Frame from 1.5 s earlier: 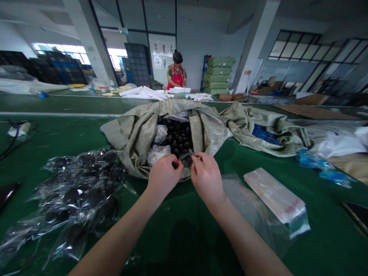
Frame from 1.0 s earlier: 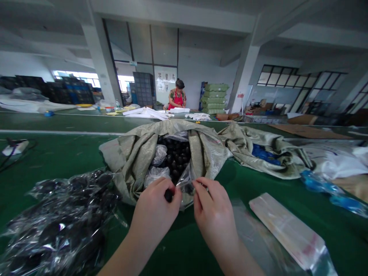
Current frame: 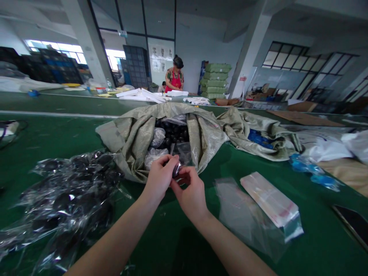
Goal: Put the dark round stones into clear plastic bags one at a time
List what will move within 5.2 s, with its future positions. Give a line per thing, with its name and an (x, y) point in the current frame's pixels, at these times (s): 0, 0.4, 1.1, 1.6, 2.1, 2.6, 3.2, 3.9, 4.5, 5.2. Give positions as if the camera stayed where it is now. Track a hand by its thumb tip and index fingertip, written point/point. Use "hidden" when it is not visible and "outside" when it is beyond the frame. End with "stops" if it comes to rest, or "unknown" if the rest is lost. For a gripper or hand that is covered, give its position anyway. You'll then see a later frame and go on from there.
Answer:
dark round stone: (177, 169) (181, 163) (184, 165) (185, 164) (186, 169) (187, 167) (183, 163) (189, 177) (189, 194) (198, 215)
clear plastic bag: (182, 156) (167, 153) (174, 161) (179, 157) (180, 156) (180, 157) (181, 168) (190, 176) (192, 191) (197, 205)
left hand: (177, 156)/(176, 164) (169, 157)/(167, 164) (176, 162)/(173, 171) (175, 159)/(173, 169) (179, 163)/(178, 168) (183, 165)/(182, 172) (179, 159)/(175, 172) (187, 164)/(182, 177) (195, 179)/(185, 190) (195, 185)/(184, 188)
right hand: (171, 180)/(178, 174) (180, 170)/(184, 165) (182, 174)/(189, 160) (185, 171)/(184, 157) (184, 173)/(185, 162) (184, 173)/(184, 157) (191, 170)/(194, 159) (199, 170)/(202, 163) (198, 188)/(202, 181) (203, 188)/(204, 194)

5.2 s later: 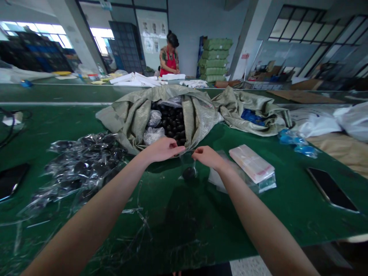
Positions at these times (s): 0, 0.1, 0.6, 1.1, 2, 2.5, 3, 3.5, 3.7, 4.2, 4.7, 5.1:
dark round stone: (189, 174) (189, 174) (187, 169) (188, 162) (187, 166) (189, 167) (190, 163) (190, 162) (189, 161) (189, 161) stops
clear plastic bag: (188, 167) (190, 171) (186, 162) (187, 160) (188, 164) (189, 165) (190, 161) (190, 159) (190, 160) (189, 158) (187, 158) (186, 155)
left hand: (185, 151)/(178, 155) (186, 156)/(179, 159) (183, 157)/(181, 159) (180, 155)/(177, 157) (193, 150)/(194, 150) (194, 150)/(192, 153) (183, 142)/(183, 143) (159, 162)/(159, 162) (168, 171)/(169, 171) (168, 164)/(172, 164) (182, 155)/(183, 155) (181, 154)/(181, 156)
right hand: (194, 156)/(194, 160) (195, 156)/(194, 160) (196, 153)/(194, 153) (194, 151)/(194, 153) (194, 150)/(191, 151) (196, 152)/(191, 153) (198, 152)/(196, 153) (201, 147)/(200, 149) (201, 147)/(200, 149) (199, 148)/(199, 149) (198, 148)/(198, 147) (194, 158)/(193, 156)

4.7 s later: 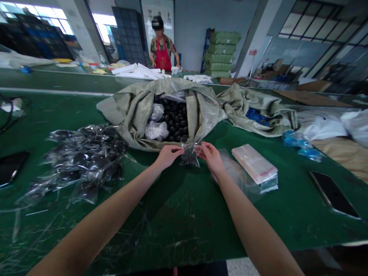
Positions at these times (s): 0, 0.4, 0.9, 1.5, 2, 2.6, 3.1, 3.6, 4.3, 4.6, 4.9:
left hand: (185, 151)/(185, 152) (183, 151)/(183, 152) (182, 151)/(182, 153) (182, 151)/(182, 152) (180, 152)/(180, 152) (184, 152)/(182, 155) (185, 159)/(183, 158) stops
right hand: (201, 145)/(201, 144) (196, 155)/(195, 153) (197, 155)/(196, 152) (199, 149)/(198, 146) (198, 150)/(198, 149) (200, 149)/(198, 151) (197, 158)/(198, 148) stops

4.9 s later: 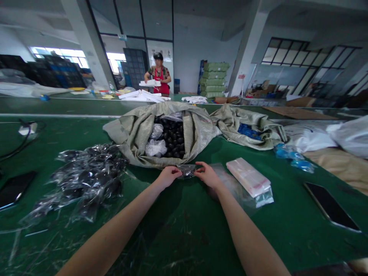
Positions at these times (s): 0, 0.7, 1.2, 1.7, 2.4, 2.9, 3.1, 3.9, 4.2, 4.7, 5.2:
dark round stone: (187, 172) (184, 169) (133, 146) hidden hidden hidden hidden hidden hidden hidden hidden
clear plastic bag: (187, 172) (184, 169) (133, 146) hidden hidden hidden hidden hidden hidden hidden hidden
dark round stone: hidden hidden hidden hidden hidden (182, 155) (183, 178) (185, 181) (190, 178) (183, 183) (183, 183)
clear plastic bag: hidden hidden hidden hidden hidden hidden hidden hidden hidden (210, 169) (202, 163)
left hand: (182, 173)/(181, 175) (180, 169)/(178, 172) (129, 146)/(129, 147) (123, 151)/(119, 152) (181, 143)/(181, 142) (185, 155)/(182, 154) (183, 181)/(183, 175) (184, 177)/(182, 168) (195, 176)/(194, 175) (212, 161)/(208, 164) (201, 151)/(199, 151)
right hand: (194, 174)/(195, 164) (189, 169)/(193, 171) (189, 169)/(188, 171) (184, 172)/(186, 179) (181, 176)/(189, 185) (188, 166)/(194, 178) (218, 146)/(215, 159) (219, 175)/(219, 177) (217, 171)/(218, 174) (214, 168)/(212, 166) (219, 173)/(218, 175)

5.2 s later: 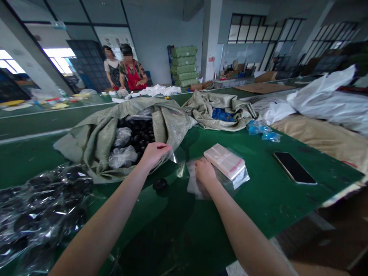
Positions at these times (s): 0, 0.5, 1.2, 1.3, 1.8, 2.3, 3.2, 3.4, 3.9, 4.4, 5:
clear plastic bag: (176, 161) (151, 162) (139, 153) (138, 152) (127, 159) (130, 156) (123, 155) (122, 156) (127, 155) (122, 153) (121, 154)
left hand: (172, 148)/(171, 148) (149, 154)/(154, 155) (138, 156)/(141, 158) (137, 156)/(138, 160) (123, 162)/(120, 175) (128, 159)/(126, 169) (122, 163)/(120, 180) (119, 163)/(115, 180) (126, 160)/(123, 173) (122, 162)/(118, 177) (113, 165)/(110, 178)
right hand: (197, 165)/(197, 167) (150, 157)/(154, 150) (146, 155)/(144, 150) (146, 153)/(145, 149) (136, 157)/(134, 160) (138, 157)/(132, 155) (137, 155)/(132, 153) (139, 154)/(134, 150) (138, 153)/(139, 157) (133, 152)/(135, 160) (135, 152)/(136, 159)

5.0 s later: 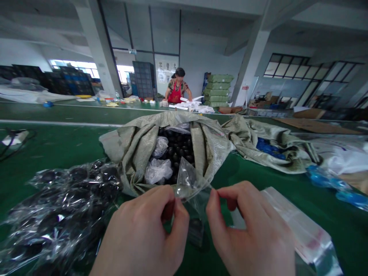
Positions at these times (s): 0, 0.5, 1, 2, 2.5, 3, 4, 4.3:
dark round stone: (195, 230) (195, 230) (195, 238) (199, 199) (198, 200) (206, 204) (194, 196) (190, 196)
clear plastic bag: (191, 186) (187, 190) (183, 183) (189, 196) (190, 198) (199, 199) (187, 203) (182, 207)
left hand: (177, 200)/(170, 220) (176, 187)/(175, 190) (174, 185)/(173, 188) (189, 191)/(185, 192) (190, 189)/(185, 195) (194, 191)/(188, 195) (188, 185)/(185, 193) (183, 181)/(181, 190)
right hand: (216, 194)/(218, 206) (194, 194)/(195, 199) (193, 247)/(193, 228) (201, 206)/(199, 189) (199, 208)/(200, 195) (198, 206)/(202, 196) (192, 208)/(191, 187) (199, 204)/(196, 188)

